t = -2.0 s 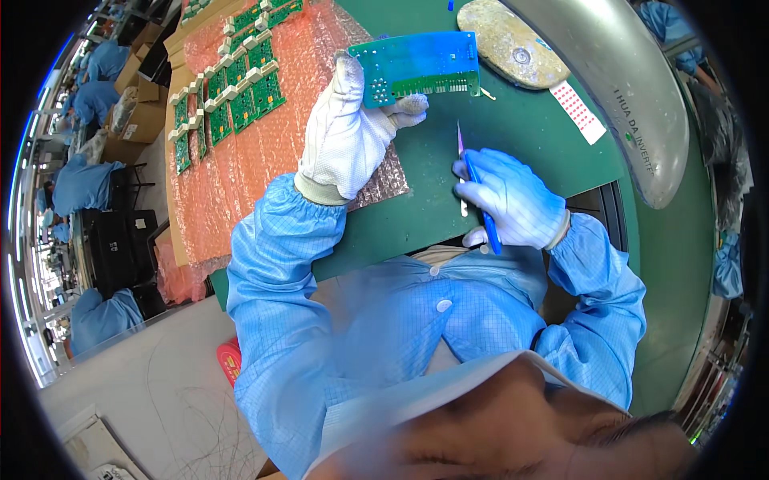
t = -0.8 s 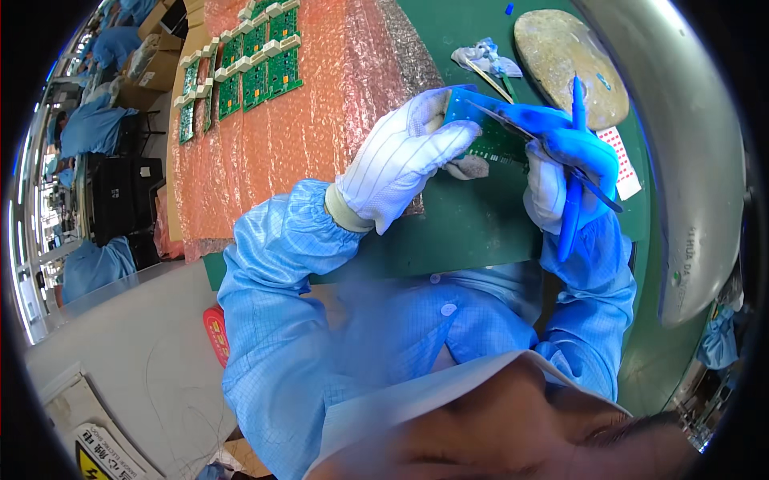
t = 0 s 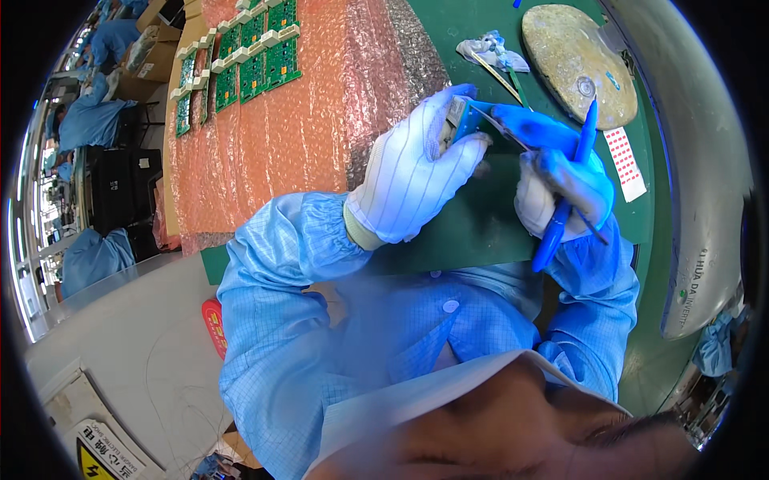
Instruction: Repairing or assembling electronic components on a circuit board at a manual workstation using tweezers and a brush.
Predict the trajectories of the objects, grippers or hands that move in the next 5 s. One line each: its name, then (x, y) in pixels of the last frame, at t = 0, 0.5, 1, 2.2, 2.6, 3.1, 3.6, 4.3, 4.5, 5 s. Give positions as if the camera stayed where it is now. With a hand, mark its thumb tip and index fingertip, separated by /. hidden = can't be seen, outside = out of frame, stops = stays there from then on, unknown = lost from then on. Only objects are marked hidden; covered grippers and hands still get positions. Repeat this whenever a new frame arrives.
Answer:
green circuit board: (478, 124) (492, 131) (492, 133) (443, 75) (443, 74) (428, 74) (406, 68) (411, 67) (411, 68) (400, 64)
blue pen: (570, 186) (583, 172) (597, 164) (611, 191) (602, 197) (563, 221) (575, 166) (572, 204) (566, 205) (564, 193)
metal tweezers: (538, 162) (549, 144) (559, 135) (574, 173) (568, 180) (528, 190) (531, 183) (534, 174) (530, 175) (525, 172)
left hand: (474, 161)/(475, 122) (465, 155)/(478, 135) (469, 168)/(479, 137) (431, 129)/(465, 95) (432, 131)/(470, 93) (437, 129)/(458, 77) (423, 120)/(440, 67) (420, 128)/(446, 76) (422, 120)/(448, 72) (413, 108)/(432, 57)
right hand: (530, 151)/(520, 121) (526, 143)/(511, 119) (552, 138)/(554, 121) (561, 210)/(542, 190) (546, 196)/(521, 171) (527, 198)/(511, 159) (540, 127)/(524, 117) (527, 181)/(513, 144) (525, 180)/(507, 144) (530, 162)/(524, 118)

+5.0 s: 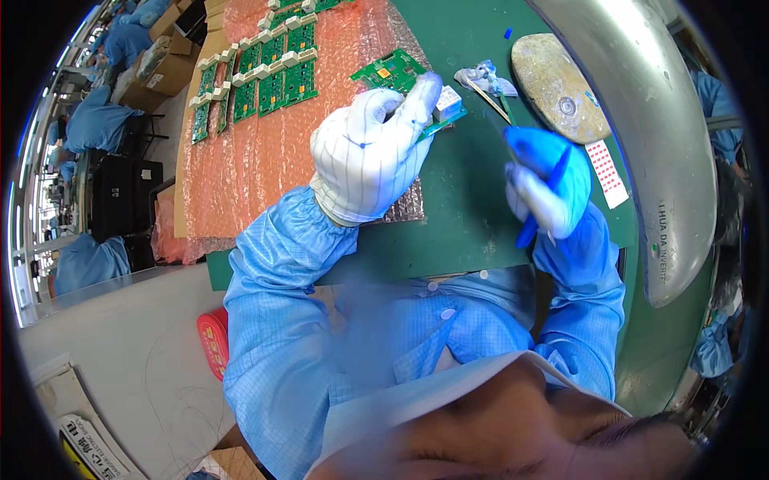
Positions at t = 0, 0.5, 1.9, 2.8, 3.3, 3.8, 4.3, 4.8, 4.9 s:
green circuit board: (406, 86) (410, 87) hidden (395, 89) (449, 88) (476, 137) (472, 137) (450, 138) (451, 138)
blue pen: (546, 197) (537, 202) (546, 204) (519, 157) (592, 150) (545, 199) (568, 187) (573, 132) (572, 131)
metal tweezers: (509, 175) (504, 173) (512, 176) (462, 169) (434, 166) stops
right hand: (515, 172)/(509, 134) (504, 185)/(494, 142) (508, 194)/(498, 154) (505, 151)/(497, 137) (562, 129)/(555, 103) (516, 187)/(512, 174) (539, 175)/(532, 157) (550, 104)/(535, 95) (548, 103)/(534, 95)

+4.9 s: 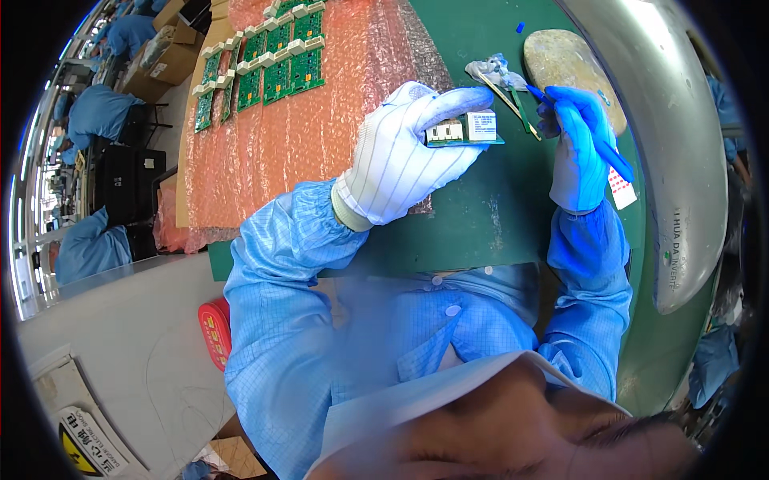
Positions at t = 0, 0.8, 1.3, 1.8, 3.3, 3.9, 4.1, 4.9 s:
green circuit board: (464, 132) (461, 127) (444, 110) (447, 115) (492, 124) (464, 118) (421, 109) (397, 124)
blue pen: (585, 131) (584, 130) (586, 128) (580, 124) (589, 130) (523, 147) (457, 169) (457, 169)
thin dark-handled brush: (519, 106) (519, 106) (519, 106) (519, 106) hidden hidden (517, 101) (525, 80)
left hand: (469, 149)/(480, 101) (466, 148)/(474, 109) (456, 136)/(465, 113) (457, 145)/(470, 123) (467, 169)/(470, 75) (448, 162)/(438, 66) (407, 156)/(385, 58) (381, 171)/(359, 76)
right hand: (562, 102)/(548, 92) (561, 101)/(546, 92) (562, 98)/(547, 90) (558, 93)/(542, 85) (556, 119)/(553, 85) (523, 134)/(518, 106) (526, 126)/(525, 115) (524, 93)/(539, 96)

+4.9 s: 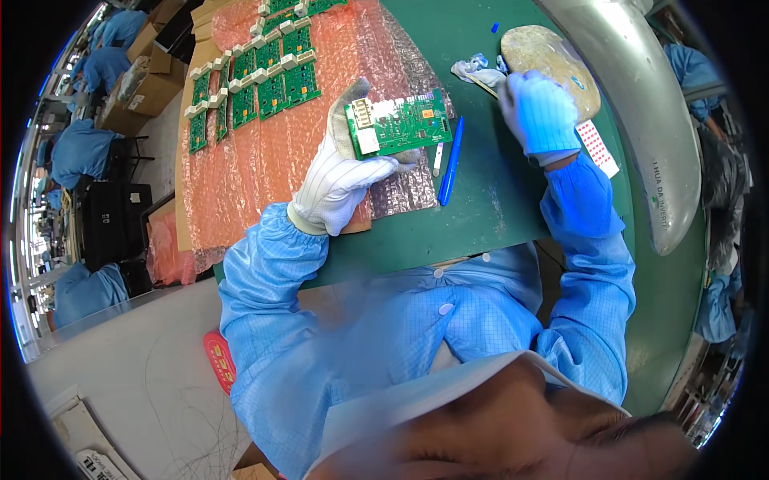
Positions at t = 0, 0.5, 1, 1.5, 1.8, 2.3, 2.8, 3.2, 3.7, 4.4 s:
green circuit board: (400, 124) (402, 125) (397, 117) (379, 112) (386, 108) (387, 108) (409, 121) (479, 175) (471, 159) (473, 161)
thin dark-handled brush: (505, 74) (506, 73) (498, 7) outside outside outside (475, 20) (540, 141) (523, 141) (504, 141)
left hand: (391, 168)/(358, 82) (392, 165)/(365, 90) (392, 156)/(367, 91) (380, 144)/(349, 97) (391, 146)/(387, 112) (397, 153)/(392, 123) (404, 170)/(416, 143) (462, 197)/(463, 136) (453, 182)/(455, 127) (457, 184)/(461, 129)
right hand: (506, 86)/(520, 88) (510, 91)/(522, 94) (496, 16)/(506, 17) outside outside outside outside (547, 138)/(547, 138) (530, 144)/(531, 142) (515, 146)/(517, 142)

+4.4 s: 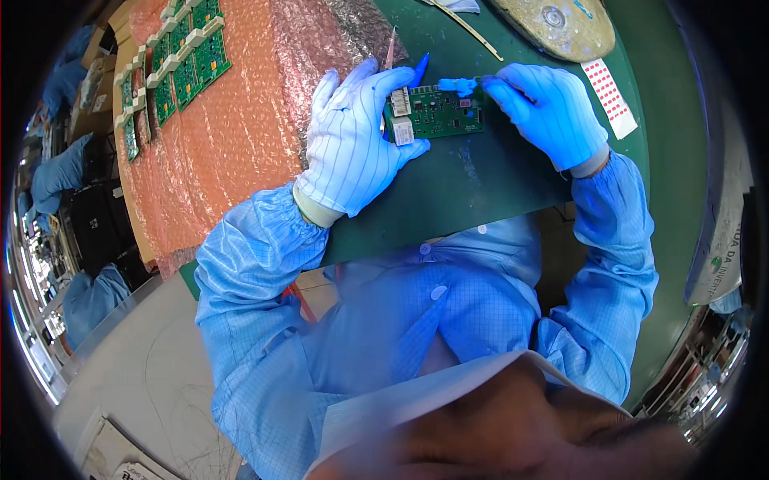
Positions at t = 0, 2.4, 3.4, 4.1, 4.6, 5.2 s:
green circuit board: (437, 113) hidden (445, 98) (500, 95) (502, 96) (493, 98)
thin dark-handled brush: (482, 82) (505, 86) (585, 78) hidden hidden hidden
right hand: (497, 88)/(499, 83) (506, 91)/(508, 85) (578, 80)/(572, 70) (616, 93)/(615, 76) (605, 80)/(606, 62) (558, 64)/(561, 36)

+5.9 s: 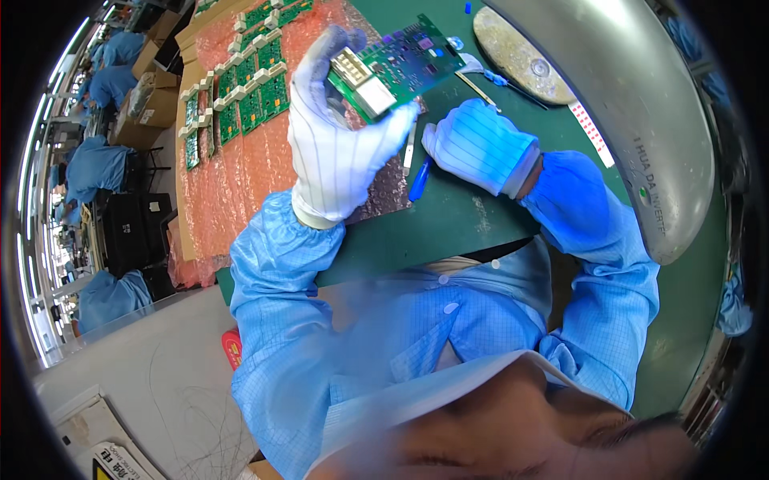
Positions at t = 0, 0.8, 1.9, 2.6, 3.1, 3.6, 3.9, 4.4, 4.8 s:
green circuit board: (396, 70) (424, 108) (461, 120) (456, 127) (437, 93) (430, 88) (438, 82) (417, 113) (415, 115)
blue pen: (424, 172) (540, 90) hidden hidden (543, 96) (532, 92) (546, 99) (498, 120) (492, 127)
left hand: (415, 107)/(334, 37) (441, 155)/(367, 70) (456, 161)/(457, 167) (466, 189)/(433, 148) (465, 162)/(380, 75) (451, 133)/(375, 65) (438, 122)/(372, 60) (448, 140)/(378, 83) (449, 139)/(386, 92)
right hand: (452, 138)/(446, 130) (498, 83)/(483, 63) (506, 74)/(483, 62) (505, 114)/(507, 89) (491, 76)/(475, 58) (487, 72)/(474, 55) (500, 70)/(489, 53) (465, 99)/(450, 88) (458, 111)/(442, 95)

